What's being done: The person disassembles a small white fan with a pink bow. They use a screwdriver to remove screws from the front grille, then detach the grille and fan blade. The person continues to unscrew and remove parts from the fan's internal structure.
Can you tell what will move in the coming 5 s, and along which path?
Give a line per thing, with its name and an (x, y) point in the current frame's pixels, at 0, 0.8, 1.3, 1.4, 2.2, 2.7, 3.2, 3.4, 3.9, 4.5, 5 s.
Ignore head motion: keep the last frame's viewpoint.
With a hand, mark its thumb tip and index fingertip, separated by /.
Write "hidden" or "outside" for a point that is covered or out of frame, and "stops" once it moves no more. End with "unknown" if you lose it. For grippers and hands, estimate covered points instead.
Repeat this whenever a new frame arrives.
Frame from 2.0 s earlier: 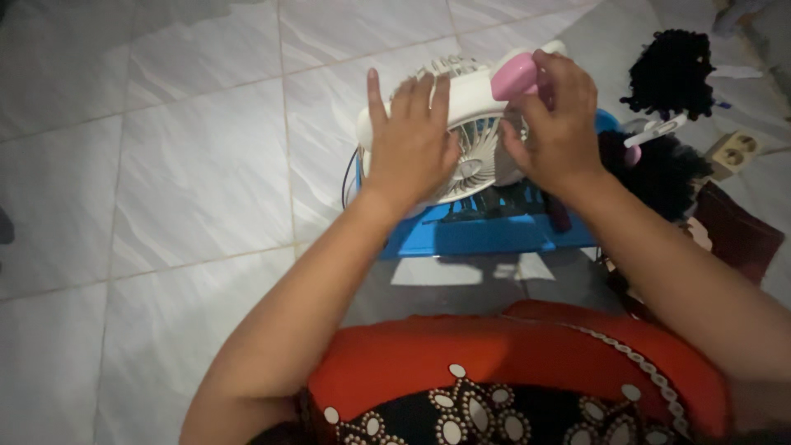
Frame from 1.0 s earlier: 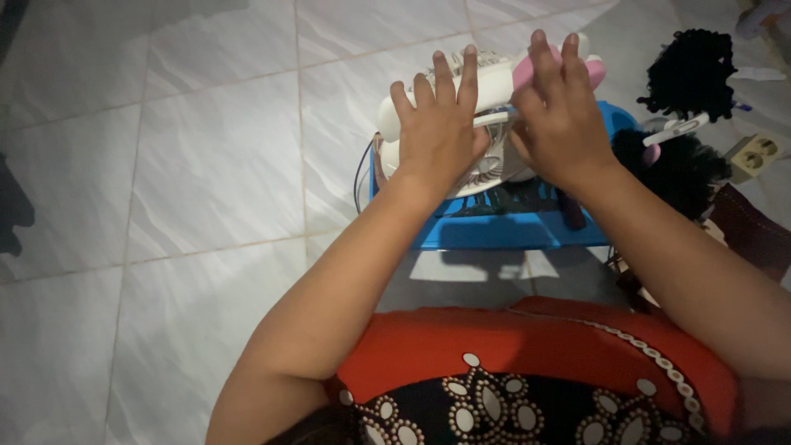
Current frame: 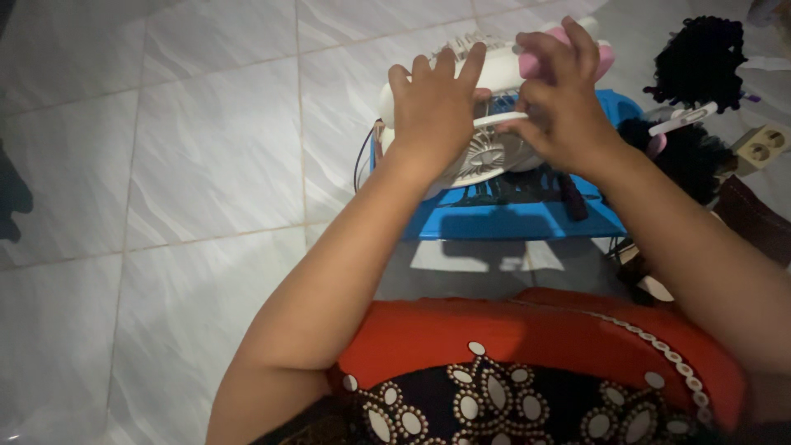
white fan with pink bow: (487, 101) (494, 100) (481, 102) (479, 106) (481, 106) (479, 106) (474, 104) (475, 105) (475, 112) (484, 105) (489, 105)
round white fan grille: (482, 151) (487, 140) (481, 140) (482, 140) (486, 143) (485, 143) (486, 140) (486, 144) (483, 151) (498, 146) (505, 147)
left hand: (482, 91)/(478, 43) (425, 155)/(420, 129) (444, 147)/(386, 105) (441, 148)/(384, 107) (434, 165)/(433, 156) (435, 165)/(432, 146) (442, 172)/(427, 156) (438, 167)/(427, 158) (430, 161)/(427, 153) (444, 191)/(439, 180) (454, 196)/(450, 183)
right hand: (505, 129)/(526, 114) (527, 107)/(543, 94) (531, 109)/(530, 90) (535, 106)/(538, 85) (530, 137)/(528, 127) (542, 138)/(541, 113) (536, 140)/(547, 115) (534, 144)/(549, 122) (533, 151)/(544, 137) (546, 126)/(537, 106) (508, 158)/(517, 173)

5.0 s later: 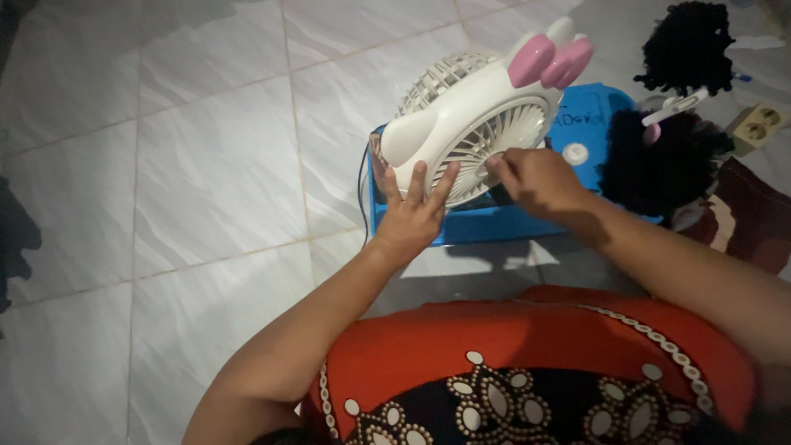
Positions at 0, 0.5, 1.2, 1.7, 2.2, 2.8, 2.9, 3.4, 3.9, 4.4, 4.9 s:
left hand: (444, 206)/(439, 193) (441, 205)/(442, 188) (441, 193)/(444, 179) (458, 206)/(468, 176) (452, 157)/(460, 134) (459, 172)/(467, 143) (475, 163)/(481, 132) (443, 192)/(459, 168) (483, 134)/(491, 112) (435, 178)/(455, 151) (460, 116)/(447, 67)
right hand: (494, 164)/(504, 177) (485, 157)/(488, 170) (481, 171)/(488, 177) (483, 174)/(490, 179) (481, 173)/(484, 176) (479, 172)/(484, 179) (478, 172)/(484, 178) (479, 164)/(489, 173) (483, 171)/(484, 170) (478, 166)/(484, 173) (505, 157)/(508, 157)

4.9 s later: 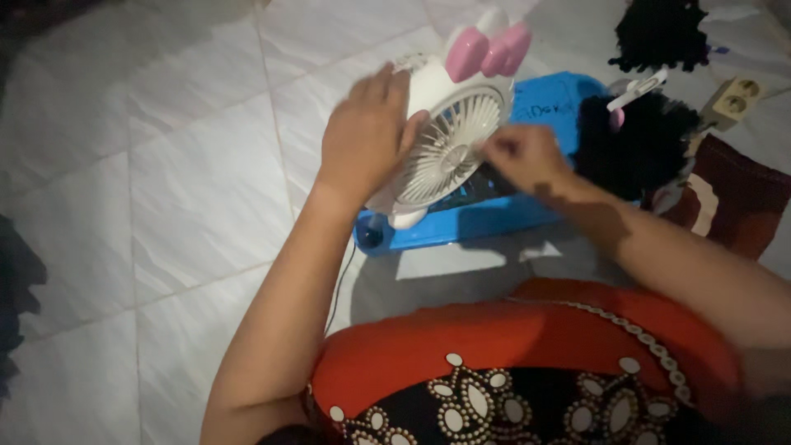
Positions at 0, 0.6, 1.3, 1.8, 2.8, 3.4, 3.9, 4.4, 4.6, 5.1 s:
white fan with pink bow: (435, 119) (430, 120) (422, 116) (430, 115) (431, 118) (430, 116) (434, 115) (447, 112) (436, 124) (410, 134)
round white fan grille: (452, 148) (443, 155) (441, 152) (446, 145) (449, 143) (452, 144) (453, 143) (449, 145) (443, 154) (418, 165)
left hand: (422, 112)/(402, 65) (430, 103)/(412, 67) (447, 67)/(417, 77) (457, 88)/(419, 71) (456, 86)/(416, 63) (452, 80)/(418, 61) (455, 82)/(421, 57) unknown
right hand: (481, 148)/(485, 147) (471, 124)/(459, 117) (474, 125)/(472, 128) (511, 104)/(500, 98) (490, 159)/(490, 137) (497, 153)/(505, 141) (503, 152)/(506, 139) (523, 137)/(541, 117) (521, 141)/(537, 125) (474, 149)/(451, 135)

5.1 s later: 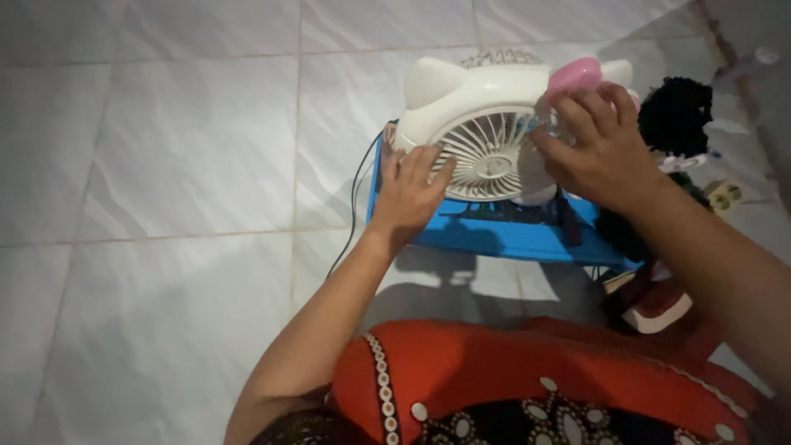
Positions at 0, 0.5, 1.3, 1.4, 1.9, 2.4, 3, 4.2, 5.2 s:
white fan with pink bow: (492, 124) (488, 115) (490, 120) (489, 119) (494, 118) (496, 121) (504, 121) (471, 117) (479, 121)
round white fan grille: (489, 156) (485, 152) (481, 158) (483, 160) (483, 162) (488, 170) (496, 164) (465, 146) (476, 158)
left hand: (443, 185)/(451, 161) (443, 176)/(435, 139) (428, 205)/(436, 171) (430, 205)/(437, 172) (433, 202)/(446, 173) (449, 177)/(448, 161) (440, 168)/(446, 159) (416, 156)/(414, 155) (418, 164)/(421, 155)
right hand: (546, 156)/(537, 136) (540, 156)/(536, 120) (536, 169)/(527, 133) (532, 159)/(527, 115) (507, 168)/(509, 122) (534, 172)/(532, 144) (545, 164)/(539, 121) (476, 171)/(511, 109) (517, 140)/(504, 113)

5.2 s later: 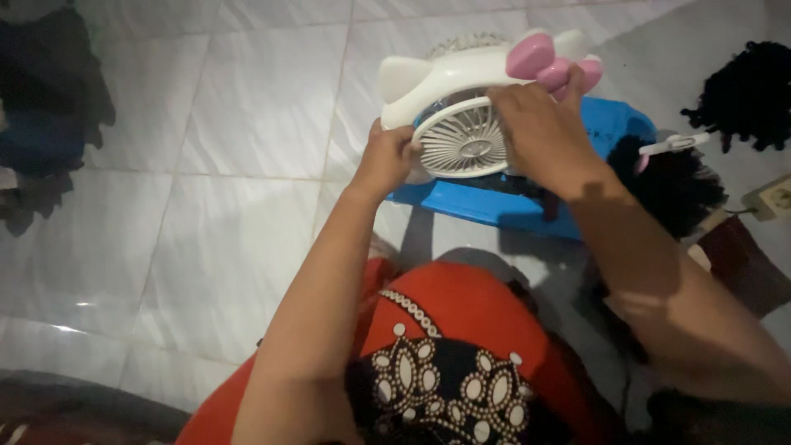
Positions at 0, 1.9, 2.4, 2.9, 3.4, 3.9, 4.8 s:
white fan with pink bow: (472, 101) hidden (438, 60) (471, 75) (452, 83) (451, 74) (464, 73)
round white fan grille: (470, 140) hidden (447, 83) (483, 95) (464, 111) (460, 109) (470, 118)
right hand: (508, 121)/(493, 93) outside/(726, 402) outside (692, 241)/(713, 205) (513, 92)/(496, 50) (497, 95)/(484, 49) (494, 101)/(510, 73)

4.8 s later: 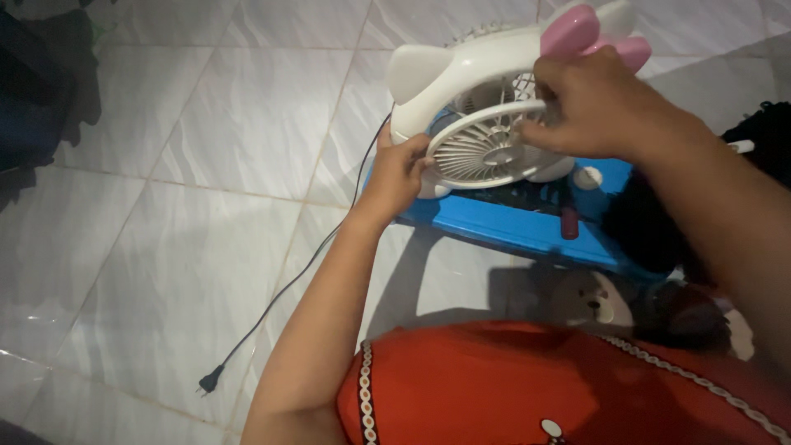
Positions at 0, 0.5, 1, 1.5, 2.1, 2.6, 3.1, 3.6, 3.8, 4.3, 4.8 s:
white fan with pink bow: (492, 99) (490, 97) (492, 110) (493, 116) (493, 116) (493, 116) (493, 116) (493, 116) (493, 116) (493, 116) (499, 101)
round white fan grille: (492, 147) (495, 139) (502, 187) (413, 283) (406, 289) (419, 296) (373, 281) (332, 312) (303, 256) (271, 286) (271, 286)
screwdriver with dark red handle: (569, 214) (569, 214) (569, 214) (569, 214) (569, 214) (569, 214) (562, 205) (575, 182) (581, 170) (600, 135) (609, 139)
left hand: (428, 163)/(433, 146) (430, 154)/(431, 137) (430, 157)/(426, 155) (424, 200)/(430, 226) (411, 299)/(363, 276) (420, 298)/(378, 274) (347, 244)/(344, 233) (307, 275)/(313, 283) (278, 255)/(279, 258) (254, 275)/(249, 269) (419, 178)/(407, 156)
right hand: (526, 129)/(544, 103) (531, 124)/(568, 104) (543, 131)/(582, 147) (543, 180)/(547, 185) (528, 187)/(533, 178) (614, 140)/(630, 135) (552, 224)/(558, 182) (598, 198)/(599, 178) (572, 209)/(569, 192) (622, 137)/(627, 132) (597, 154)/(611, 126)

